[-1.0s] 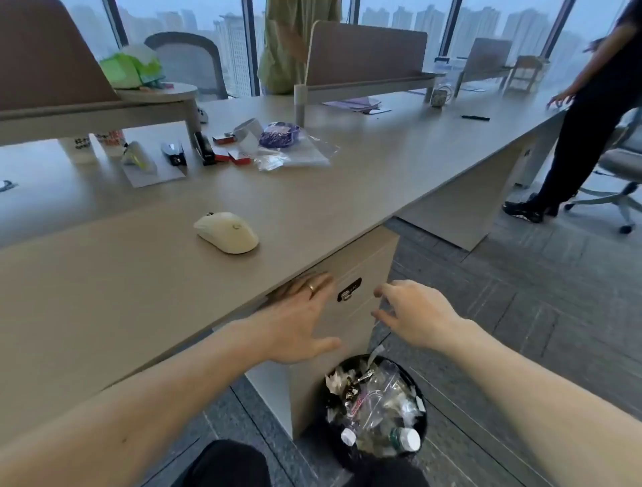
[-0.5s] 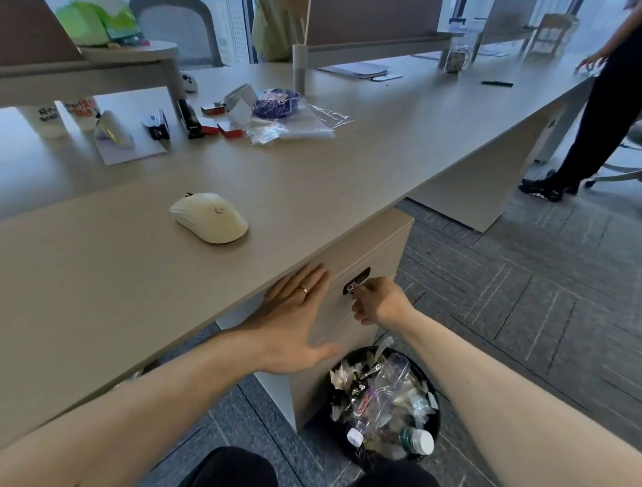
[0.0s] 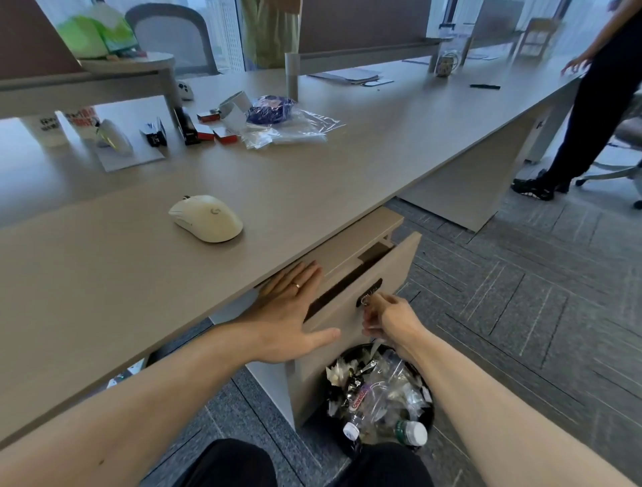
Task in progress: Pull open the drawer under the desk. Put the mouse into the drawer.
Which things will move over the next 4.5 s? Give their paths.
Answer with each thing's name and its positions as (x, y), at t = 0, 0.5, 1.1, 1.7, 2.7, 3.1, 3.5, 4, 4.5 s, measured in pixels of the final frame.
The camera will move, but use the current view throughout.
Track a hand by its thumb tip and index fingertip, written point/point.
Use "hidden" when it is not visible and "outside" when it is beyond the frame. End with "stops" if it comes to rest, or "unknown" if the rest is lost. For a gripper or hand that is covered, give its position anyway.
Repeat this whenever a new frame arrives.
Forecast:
white computer mouse: (207, 219) (207, 219) (207, 219) (207, 219) (172, 212) (169, 213) (205, 213) (395, 268) (413, 296)
light wooden drawer: (361, 299) (391, 333) (400, 339) (385, 333) stops
left hand: (340, 330)/(324, 261) (350, 334)/(323, 268) (351, 334)/(324, 267) (236, 268)/(225, 211) (133, 281)/(133, 233) (135, 280)/(135, 235) (136, 280)/(139, 238) (296, 302)/(290, 242) (328, 341)/(318, 268)
right hand: (369, 296)/(363, 307) (463, 368)/(450, 379) (497, 393)/(481, 402) (487, 309)/(493, 306) (166, 226)/(165, 203) (173, 222)/(172, 201) (221, 225)/(213, 205) (392, 274)/(384, 242) (402, 302)/(401, 260)

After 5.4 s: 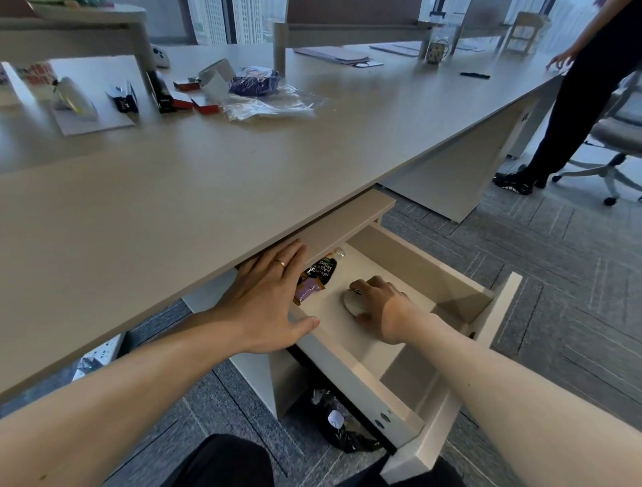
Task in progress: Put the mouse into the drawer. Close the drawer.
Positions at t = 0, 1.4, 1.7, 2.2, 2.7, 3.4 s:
white computer mouse: (359, 304) (332, 278) (332, 278) (332, 278) hidden hidden
light wooden drawer: (396, 341) (389, 321) (368, 305) (351, 286) (332, 276) (328, 274)
left hand: (323, 314)/(306, 237) (329, 306)/(304, 242) (325, 303)/(303, 243) stops
right hand: (359, 316)/(354, 286) (461, 310)/(445, 305) (421, 282)/(417, 277) (377, 254)/(381, 245) (348, 245)/(365, 237) (345, 238)/(350, 233)

